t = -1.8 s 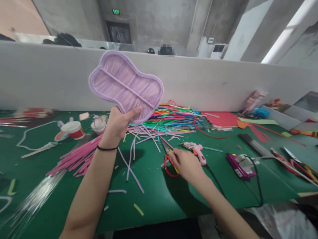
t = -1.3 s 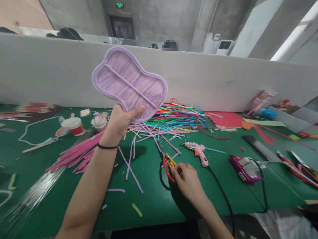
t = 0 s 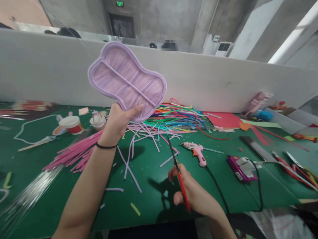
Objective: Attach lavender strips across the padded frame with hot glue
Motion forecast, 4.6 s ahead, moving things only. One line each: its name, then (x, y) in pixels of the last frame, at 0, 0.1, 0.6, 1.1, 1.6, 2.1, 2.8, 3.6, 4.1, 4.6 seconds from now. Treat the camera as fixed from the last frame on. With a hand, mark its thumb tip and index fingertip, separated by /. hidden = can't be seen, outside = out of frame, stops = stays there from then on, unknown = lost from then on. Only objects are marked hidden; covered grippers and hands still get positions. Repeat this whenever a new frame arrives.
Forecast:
lavender padded butterfly-shaped frame: (128, 82) (129, 83) (141, 89) (144, 90) (145, 89) (145, 88) (146, 89) (147, 92) (146, 95) (150, 97)
red and yellow handled scissors: (175, 167) (176, 167) (179, 147) (180, 147) (180, 148) (177, 150) (175, 152) (172, 153) (166, 152) (166, 154)
left hand: (145, 107)/(140, 99) (146, 107)/(141, 98) (151, 112)/(146, 100) (152, 114)/(148, 101) (154, 116)/(149, 101) (154, 117)/(149, 102) (154, 119)/(150, 103) (154, 121)/(150, 106) (153, 121)/(151, 110) (156, 121)/(153, 112)

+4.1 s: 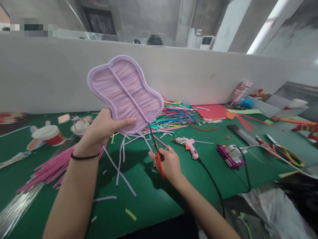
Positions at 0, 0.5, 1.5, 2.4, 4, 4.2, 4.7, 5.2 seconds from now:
lavender padded butterfly-shaped frame: (127, 95) (131, 96) (136, 97) (138, 101) (110, 73) (111, 69) (116, 77) (135, 89)
red and yellow handled scissors: (158, 151) (158, 153) (161, 153) (162, 155) (150, 162) stops
left hand: (138, 121)/(135, 110) (141, 122)/(138, 112) (144, 126)/(140, 114) (145, 126)/(142, 115) (134, 116)/(128, 99) (135, 115)/(131, 101) (136, 112)/(132, 101) (148, 124)/(144, 114)
right hand: (151, 153)/(159, 161) (146, 164)/(155, 163) (159, 161)/(158, 163) (157, 154)/(158, 166) (147, 119)/(147, 119) (150, 119)/(148, 118) (148, 117)/(146, 119) (154, 114)/(155, 118)

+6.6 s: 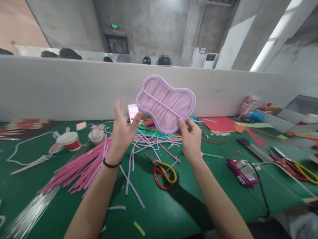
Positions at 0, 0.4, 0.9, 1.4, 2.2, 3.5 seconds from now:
lavender padded butterfly-shaped frame: (165, 104) (156, 116) (156, 123) (132, 114) (134, 121) (150, 119)
left hand: (144, 117)/(127, 98) (147, 125)/(149, 122) (150, 122)/(152, 120) (136, 115)/(143, 121) (140, 119)/(142, 118) (141, 118)/(137, 124)
right hand: (180, 119)/(178, 124) (181, 116)/(169, 119) (169, 128)/(165, 134) (169, 126)/(154, 126) (139, 153)/(136, 158) (157, 139)/(155, 136)

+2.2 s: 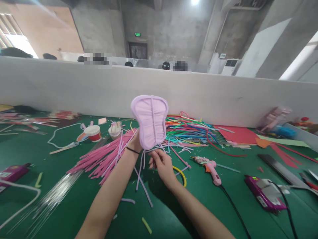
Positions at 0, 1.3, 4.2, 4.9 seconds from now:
lavender padded butterfly-shaped frame: (151, 121) (166, 121) (155, 150) (165, 167)
left hand: (156, 120)/(158, 119) (158, 119)/(153, 124) unknown
right hand: (153, 152)/(149, 156) (171, 141)/(169, 138) (158, 160)/(156, 156) (177, 171)/(176, 166)

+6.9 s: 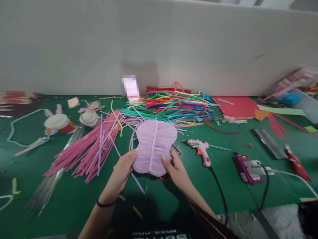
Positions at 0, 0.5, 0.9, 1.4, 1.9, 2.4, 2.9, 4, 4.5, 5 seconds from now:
lavender padded butterfly-shaped frame: (155, 147) (116, 145) (93, 151) (133, 159) (157, 160) (157, 160) (157, 160) (164, 183) (159, 169) (152, 171)
red and yellow handled scissors: (164, 177) (159, 159) (161, 158) (164, 158) (157, 147) stops
long lavender pipe cleaner strip: (131, 143) (131, 143) (131, 143) (131, 143) (131, 143) (131, 143) (131, 143) (121, 154) (96, 169) (56, 164)
left hand: (141, 152)/(144, 151) (108, 151)/(109, 149) (81, 157)/(83, 151) (121, 154)/(123, 155) (147, 139)/(145, 141) (144, 131)/(141, 133) (120, 121)/(131, 126) (110, 174)/(111, 173) (73, 191)/(71, 186) (25, 155)/(34, 158)
right hand: (163, 157)/(160, 148) (157, 182)/(163, 159) (165, 174)/(165, 157) (160, 168)/(158, 157) (127, 181)/(118, 172) (126, 180)/(124, 171) (110, 210)/(106, 198) (185, 173)/(185, 164) (177, 179)/(181, 165) (108, 163)/(107, 137)

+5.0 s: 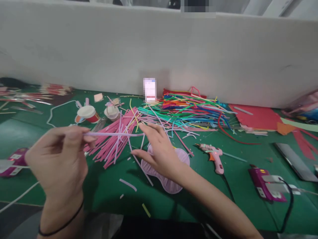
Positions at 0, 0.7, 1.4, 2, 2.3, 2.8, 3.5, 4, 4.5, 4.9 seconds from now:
lavender padded butterfly-shaped frame: (168, 171) (168, 171) (168, 171) (163, 163) (164, 169) (177, 155) (173, 148) (173, 150) (172, 153) (172, 153)
long lavender pipe cleaner strip: (112, 135) (158, 130) (135, 130) (118, 149) (122, 152) stops
pink hot glue gun: (214, 155) (214, 155) (214, 155) (214, 155) (214, 155) (214, 155) (212, 150) (215, 132) (200, 130) (200, 130)
left hand: (84, 128)/(87, 132) (149, 139)/(154, 134) (124, 126)/(125, 127) (122, 132)/(120, 129) (135, 146)/(133, 147) (161, 149)/(159, 144) (167, 144)/(165, 142) (168, 143)/(165, 144) (168, 145)/(165, 145) (167, 146)/(164, 146)
right hand: (134, 148)/(135, 126) (167, 151)/(162, 156) (169, 160)/(168, 170) (170, 161)/(175, 148) (167, 169)/(178, 154) (190, 152)/(194, 158) (211, 154)/(216, 156) (206, 137)/(214, 138) (197, 137)/(205, 133) (197, 138)/(204, 133)

